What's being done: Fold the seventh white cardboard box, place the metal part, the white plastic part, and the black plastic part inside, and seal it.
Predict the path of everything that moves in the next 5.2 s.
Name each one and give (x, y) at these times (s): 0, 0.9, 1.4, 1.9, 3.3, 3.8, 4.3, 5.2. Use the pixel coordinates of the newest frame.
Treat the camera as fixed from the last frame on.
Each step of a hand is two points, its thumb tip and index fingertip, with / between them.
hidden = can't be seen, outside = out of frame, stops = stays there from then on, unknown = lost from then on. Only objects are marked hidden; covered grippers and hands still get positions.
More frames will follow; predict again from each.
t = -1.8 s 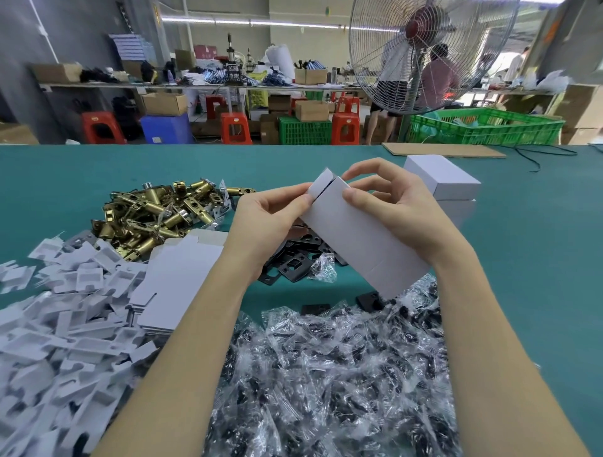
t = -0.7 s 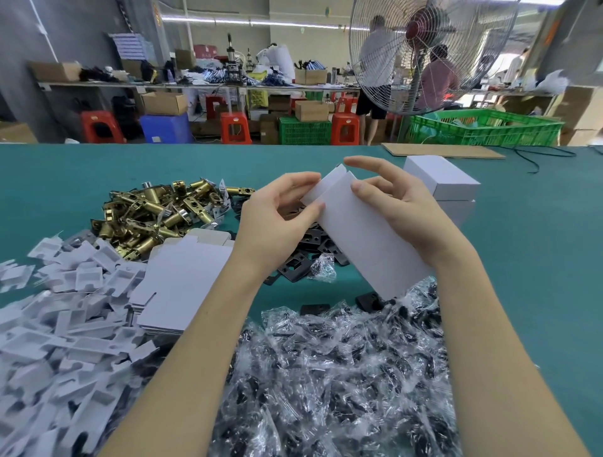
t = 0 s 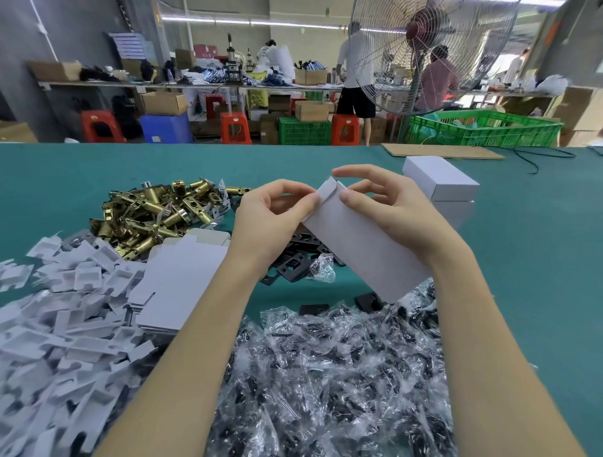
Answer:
white cardboard box: (367, 240) (365, 241) (365, 249) (358, 254) (320, 231) (316, 233) (312, 235) (321, 231)
brass door latch: hidden hidden hidden hidden hidden (191, 207) (284, 158) (331, 187)
left hand: (315, 198)/(316, 196) (314, 200)/(315, 198) (317, 202)/(319, 204) (316, 202)/(324, 196) (302, 242)/(320, 242) unknown
right hand: (341, 189)/(332, 172) (340, 190)/(330, 176) (338, 189)/(334, 187) (340, 188)/(331, 193) (219, 203)/(210, 216) (193, 205)/(203, 230) (271, 167)/(282, 154) (332, 173)/(336, 174)

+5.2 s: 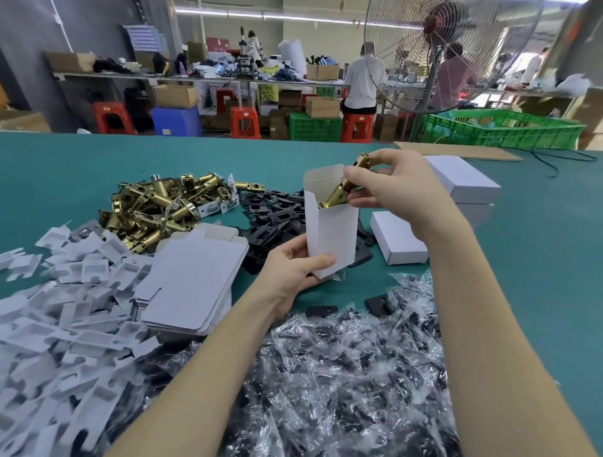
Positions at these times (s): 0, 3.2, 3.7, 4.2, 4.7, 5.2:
white cardboard box: (332, 231) hidden (320, 247) (317, 228) (313, 227) (320, 232)
brass door latch: (345, 186) hidden hidden (309, 233) (306, 232) hidden
white plastic part: hidden (114, 252) (258, 207) (329, 182) (313, 196) (321, 210)
right hand: (347, 171)/(350, 171) (134, 265)/(115, 253) (264, 209)/(263, 204) (332, 168)/(331, 162) (317, 179)/(314, 176) (336, 198)/(318, 200)

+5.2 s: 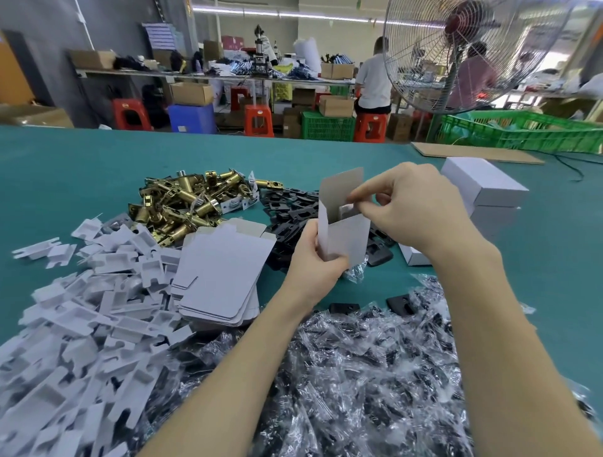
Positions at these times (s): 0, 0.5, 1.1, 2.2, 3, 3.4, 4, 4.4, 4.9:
white cardboard box: (344, 231) (362, 243) (340, 230) (365, 247) (366, 245) (344, 235) (346, 236) (341, 231) (351, 227)
black plastic plate: (379, 256) (379, 254) (378, 252) (366, 205) hidden hidden hidden hidden hidden
small clear bag of screws: hidden hidden hidden hidden hidden hidden (424, 303) (401, 276) (398, 234)
left hand: (346, 260)/(342, 228) (356, 273)/(360, 238) (346, 251)/(331, 232) (368, 256)/(362, 239) (368, 256)/(361, 239) (351, 241)/(337, 229) (355, 245)/(341, 228) (355, 254)/(345, 234) (356, 255)/(349, 244)
right hand: (362, 197)/(345, 199) (380, 206)/(375, 212) (373, 263)/(365, 244) (379, 197)/(373, 203) (358, 221)/(378, 244) (399, 212)/(397, 225) (405, 300)/(405, 293) (397, 268)/(385, 253) (400, 232)/(402, 224)

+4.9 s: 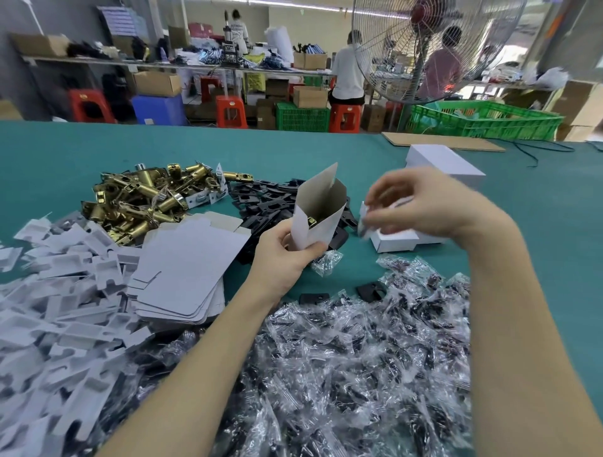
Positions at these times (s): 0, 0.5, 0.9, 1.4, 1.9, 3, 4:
white cardboard box: (318, 217) (316, 222) (316, 223) (314, 226) (312, 234) (314, 222) (319, 237)
small clear bag of screws: (364, 221) (327, 200) (326, 210) hidden hidden hidden hidden
left hand: (325, 245)/(317, 234) (323, 245)/(314, 228) (323, 242)/(313, 222) (324, 242)/(314, 222) (324, 249)/(318, 230) (323, 231)/(315, 214) (300, 202)/(296, 187)
right hand: (365, 220)/(367, 212) (328, 188)/(334, 183) (331, 189)/(334, 190) (344, 202)/(330, 202) (346, 220)/(315, 236) (357, 182)/(325, 181) (330, 222)/(334, 205)

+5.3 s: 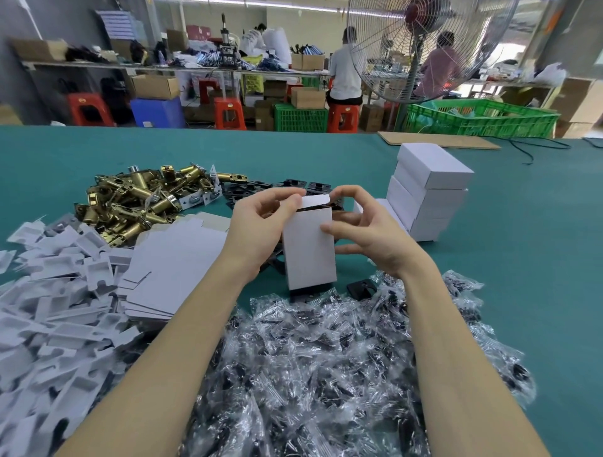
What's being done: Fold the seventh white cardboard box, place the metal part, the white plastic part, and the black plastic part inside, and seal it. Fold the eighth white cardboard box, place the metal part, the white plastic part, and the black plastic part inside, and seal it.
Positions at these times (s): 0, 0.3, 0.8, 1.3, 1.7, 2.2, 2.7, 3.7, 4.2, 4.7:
white cardboard box: (309, 245) (310, 247) (313, 252) (313, 251) (328, 213) (359, 188) (378, 207) stops
white cardboard box: (175, 267) (175, 267) (175, 267) (175, 267) (175, 267) (175, 267) (175, 267) (175, 267) (177, 265) (259, 189)
left hand: (296, 195)/(305, 192) (300, 199)/(307, 197) (307, 208)/(315, 200) (307, 219)/(314, 207) (319, 223)/(322, 226) (356, 182)/(340, 192) (397, 234)/(373, 226) (319, 250)/(319, 251) unknown
right hand: (323, 221)/(327, 199) (322, 198)/(315, 197) (334, 210)/(324, 203) (328, 223)/(322, 211) (355, 181)/(352, 176) (330, 256)/(332, 262) (331, 253)/(325, 248) (329, 253)/(328, 260) (227, 231)/(216, 227) (284, 177)/(281, 164)

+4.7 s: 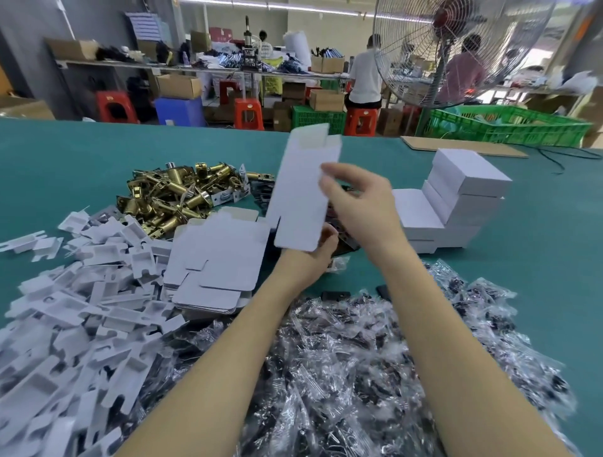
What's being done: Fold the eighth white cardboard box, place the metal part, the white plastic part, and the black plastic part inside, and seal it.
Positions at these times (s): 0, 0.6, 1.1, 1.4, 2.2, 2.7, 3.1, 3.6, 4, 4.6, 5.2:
white cardboard box: (304, 188) (352, 211) (345, 201) (346, 205) (350, 215) (343, 213) (344, 218) (351, 229) (351, 236) (347, 238) (370, 235)
left hand: (336, 235)/(339, 232) (331, 191)/(308, 189) (368, 233)/(314, 180) (368, 237)/(321, 180) (364, 209)/(341, 189) (336, 198)/(314, 174) (333, 196)/(327, 162) (327, 186)/(316, 155) (336, 182)/(324, 190) (325, 183)/(334, 180) (327, 192)/(335, 182)
right hand: (323, 178)/(319, 165) (375, 211)/(374, 171) (357, 190)/(353, 178) (353, 184)/(354, 179) (357, 193)/(369, 155) (356, 195)/(376, 154) (358, 200)/(364, 180) (363, 201)/(362, 183) (359, 203)/(359, 184) (350, 205)/(358, 179) (356, 188)/(362, 182)

